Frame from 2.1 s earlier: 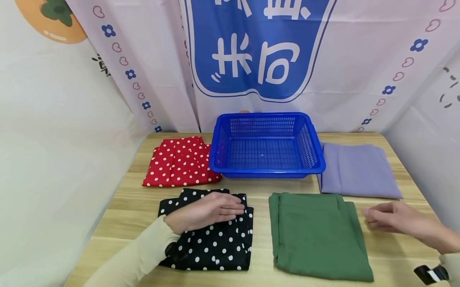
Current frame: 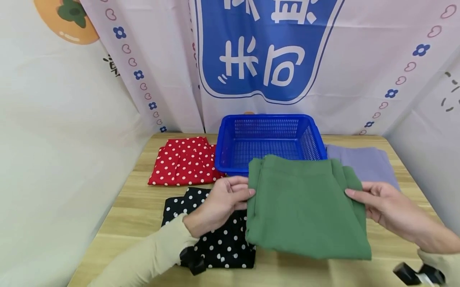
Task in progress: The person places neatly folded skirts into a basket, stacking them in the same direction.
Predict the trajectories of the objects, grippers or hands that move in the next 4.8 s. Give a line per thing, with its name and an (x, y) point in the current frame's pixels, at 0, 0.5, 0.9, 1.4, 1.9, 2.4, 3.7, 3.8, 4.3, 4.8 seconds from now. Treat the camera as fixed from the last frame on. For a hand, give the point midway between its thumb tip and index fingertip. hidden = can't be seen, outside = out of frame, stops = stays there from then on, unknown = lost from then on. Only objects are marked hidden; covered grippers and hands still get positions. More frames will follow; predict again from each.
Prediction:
folded green skirt: (307, 207) (278, 151) (273, 134) (269, 143) (267, 152) stops
folded black polka-dot skirt: (211, 233) (211, 233) (211, 233) (211, 233) (211, 233) (211, 233) (245, 233) (251, 232) (277, 229) (282, 218)
left hand: (249, 187) (233, 138) (232, 124) (233, 132) (213, 133) (175, 173) (198, 218) (206, 216) (226, 212) (220, 198)

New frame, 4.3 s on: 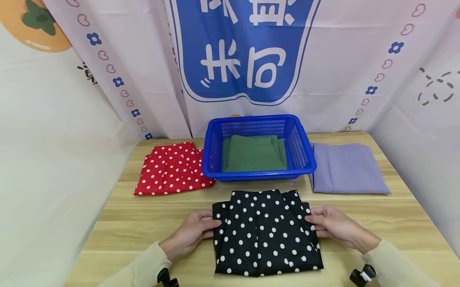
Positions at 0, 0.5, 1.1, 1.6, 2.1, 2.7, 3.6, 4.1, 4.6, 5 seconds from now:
folded black polka-dot skirt: (266, 232) (269, 221) (266, 157) (260, 141) (254, 152) stops
folded lavender skirt: (348, 168) (348, 168) (348, 168) (348, 168) (348, 168) (348, 168) (347, 169) (347, 174) (350, 196) (351, 214)
left hand: (215, 218) (207, 205) (213, 145) (214, 129) (205, 129) (217, 147) unknown
right hand: (296, 217) (307, 198) (295, 139) (287, 126) (298, 125) (324, 140) (315, 168) (315, 174) (317, 195) (317, 213)

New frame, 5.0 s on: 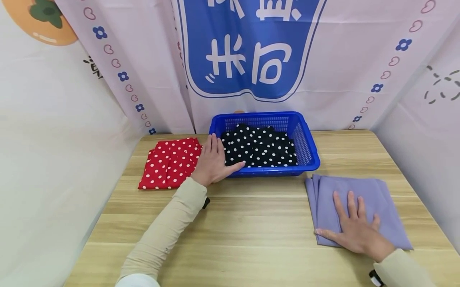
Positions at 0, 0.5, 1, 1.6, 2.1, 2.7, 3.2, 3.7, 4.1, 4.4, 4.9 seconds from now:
folded lavender skirt: (355, 211) (337, 215) (300, 217) (282, 218) (281, 218) (281, 218) (285, 218) (285, 216) (283, 216) (282, 220) (286, 227)
right hand: (320, 210) (300, 214) (263, 218) (246, 218) (285, 192) (311, 198) (300, 204) (297, 197) (297, 199) (297, 201) (301, 203)

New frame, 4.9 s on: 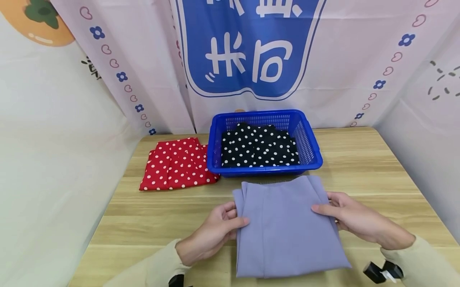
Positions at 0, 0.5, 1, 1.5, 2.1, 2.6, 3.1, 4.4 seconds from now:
folded lavender skirt: (289, 228) (280, 199) (265, 156) (259, 136) (260, 145) stops
left hand: (242, 210) (231, 185) (222, 145) (221, 124) (218, 128) (186, 139) (180, 157) unknown
right hand: (304, 204) (302, 180) (284, 141) (279, 124) (284, 130) (298, 124) (293, 143) unknown

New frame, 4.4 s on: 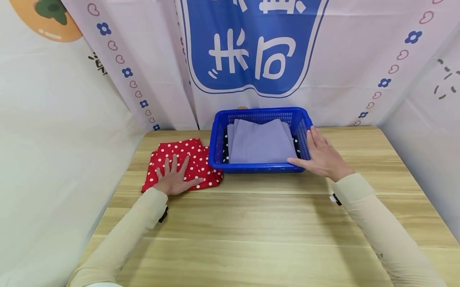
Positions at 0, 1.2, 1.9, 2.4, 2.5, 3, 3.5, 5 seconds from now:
folded red polka-dot skirt: hidden (179, 204) (205, 211) (242, 215) (248, 214) (255, 212) stops

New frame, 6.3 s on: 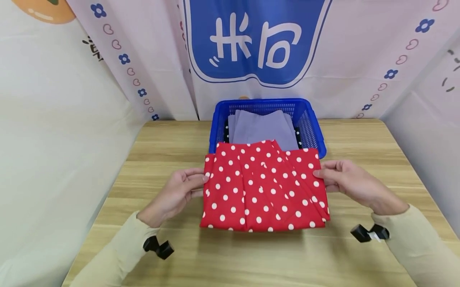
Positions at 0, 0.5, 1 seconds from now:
folded red polka-dot skirt: (264, 187) (264, 139) (266, 125)
left hand: (204, 173) (209, 127) (218, 113)
right hand: (304, 172) (300, 122) (299, 110)

